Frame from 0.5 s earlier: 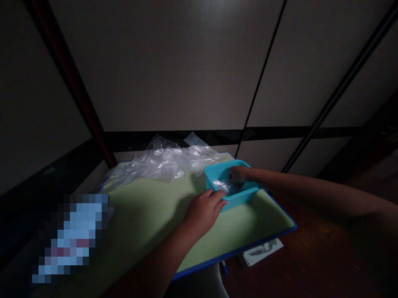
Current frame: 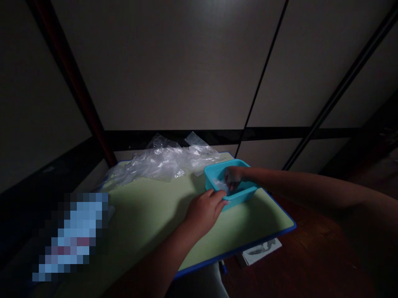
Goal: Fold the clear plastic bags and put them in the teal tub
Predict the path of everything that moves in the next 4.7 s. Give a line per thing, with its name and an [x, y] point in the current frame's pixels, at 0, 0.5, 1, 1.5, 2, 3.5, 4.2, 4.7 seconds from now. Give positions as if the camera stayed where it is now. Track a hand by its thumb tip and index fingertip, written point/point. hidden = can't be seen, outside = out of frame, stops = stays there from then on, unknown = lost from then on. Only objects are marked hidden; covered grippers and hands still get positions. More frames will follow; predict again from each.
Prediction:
teal plastic tub: [232, 184] [232, 184] [232, 183] [233, 184] [233, 185] [239, 175] stops
folded clear plastic bag: [223, 185] [221, 184] [223, 186] [222, 182] [222, 180] [232, 177] stops
clear plastic bag: hidden hidden hidden hidden hidden [183, 189] [176, 189] [177, 201]
left hand: [225, 202]/[226, 198] [225, 202]/[226, 199] [225, 202]/[226, 198] [225, 202]/[227, 196] [224, 202]/[226, 197] [182, 215]/[178, 201] [169, 184]/[169, 185] [172, 190]/[173, 180]
right hand: [227, 186]/[228, 188] [226, 186]/[226, 189] [230, 185]/[231, 186] [226, 190]/[219, 192] [226, 184]/[218, 187] [206, 199]/[201, 192] [186, 186]/[184, 185] [183, 197]/[184, 196]

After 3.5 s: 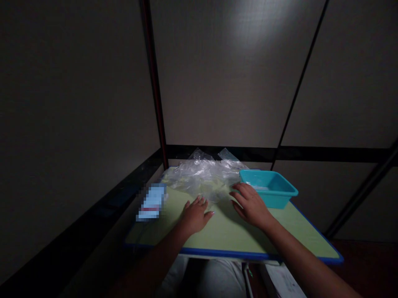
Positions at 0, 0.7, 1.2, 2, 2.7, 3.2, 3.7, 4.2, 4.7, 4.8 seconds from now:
clear plastic bag: [215, 192] [209, 191] [211, 197] [213, 206] [217, 222] [214, 218] [221, 221] [220, 222] [216, 223] [211, 223]
left hand: [213, 212]/[210, 202] [205, 186]/[204, 187] [208, 188]/[208, 183] [207, 189]/[202, 190] [199, 217]/[193, 220] [214, 240]/[212, 216] [209, 251]/[211, 225] [209, 251]/[211, 225] [201, 228]/[200, 214] [196, 219]/[194, 212]
right hand: [233, 201]/[229, 195] [217, 190]/[216, 190] [215, 195]/[215, 196] [218, 201]/[219, 198] [235, 220]/[231, 214] [213, 232]/[209, 213] [240, 229]/[239, 212] [234, 241]/[229, 219] [233, 238]/[230, 214] [223, 238]/[222, 213]

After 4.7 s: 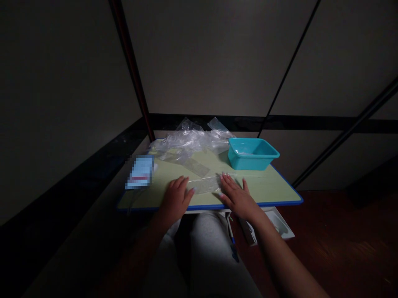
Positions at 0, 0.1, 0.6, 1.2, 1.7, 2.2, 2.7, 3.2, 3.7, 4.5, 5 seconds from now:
clear plastic bag: [206, 185] [201, 185] [200, 185] [200, 183] [217, 179] [220, 182] [220, 181] [220, 183] [223, 183] [227, 190] [215, 191]
left hand: [192, 190]/[191, 179] [187, 183]/[184, 177] [188, 186]/[183, 184] [189, 182]/[190, 172] [218, 167]/[219, 165] [233, 168]/[233, 172] [217, 181]/[215, 175] [216, 182]/[214, 173] [217, 181]/[218, 170] [218, 195]/[225, 186] [218, 208]/[218, 184]
right hand: [220, 195]/[219, 176] [212, 195]/[211, 177] [201, 197]/[204, 178] [203, 196]/[207, 178] [228, 191]/[227, 175] [231, 183]/[233, 161] [228, 169]/[230, 167] [227, 175]/[230, 175] [228, 168]/[230, 169] [242, 184]/[239, 178] [214, 195]/[213, 179]

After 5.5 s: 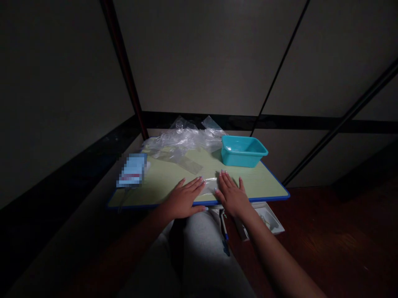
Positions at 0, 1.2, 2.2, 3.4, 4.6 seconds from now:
clear plastic bag: [210, 187] [200, 181] [200, 182] [208, 184] hidden
left hand: [204, 209]/[206, 184] [193, 174]/[191, 181] [204, 174]/[201, 181] [208, 194]/[208, 178] [205, 212]/[201, 179]
right hand: [216, 191]/[217, 175] [206, 175]/[206, 179] [190, 200]/[196, 179] [218, 206]/[223, 177] [196, 190]/[197, 173]

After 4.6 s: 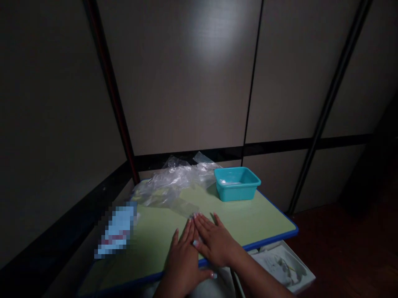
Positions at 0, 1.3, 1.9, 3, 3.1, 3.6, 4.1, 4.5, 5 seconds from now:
teal plastic tub: [236, 183] [236, 183] [236, 183] [236, 183] [236, 183] [237, 188] [232, 194] [228, 194] [224, 193]
clear plastic bag: hidden [208, 229] [202, 234] [234, 196] [243, 189] [252, 167] [233, 185] [227, 188] [227, 192]
left hand: [210, 274]/[200, 225] [206, 268]/[197, 221] [199, 235]/[186, 215] [224, 192]/[222, 196] [230, 184]/[229, 185] [234, 200]/[232, 195] [213, 194]/[214, 190] [210, 192]/[211, 188] unknown
right hand: [195, 244]/[193, 218] [194, 256]/[186, 232] [207, 229]/[207, 219] [232, 200]/[232, 201] [242, 193]/[245, 195] [253, 167]/[253, 161] [239, 187]/[232, 180] [234, 186]/[231, 187] [239, 197]/[232, 193]

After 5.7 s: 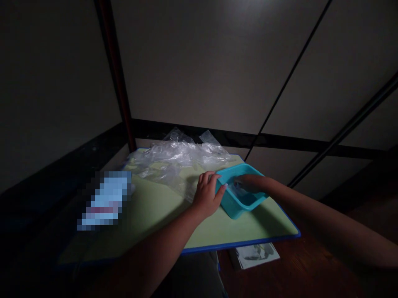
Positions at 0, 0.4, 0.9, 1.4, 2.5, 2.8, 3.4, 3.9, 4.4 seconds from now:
teal plastic tub: [241, 190] [263, 187] stops
clear plastic bag: [237, 187] [248, 175] stops
clear plastic bag: [185, 187] [185, 187] [185, 187] [186, 188] [201, 211] [194, 218] [186, 215] [189, 214] [195, 211]
left hand: [225, 185]/[222, 177] [201, 179]/[193, 166] [169, 178]/[163, 174] [181, 190]/[177, 175] [194, 230]/[196, 209] [180, 256]/[182, 222] [172, 220]/[167, 205] [181, 218]/[175, 215] [181, 219]/[177, 210]
right hand: [240, 187]/[237, 188] [246, 212]/[234, 192] [237, 182]/[235, 172] [190, 218]/[187, 195] [224, 247]/[216, 219] [220, 237]/[212, 214] [211, 238]/[206, 210] [207, 215]/[208, 203] [214, 210]/[218, 209]

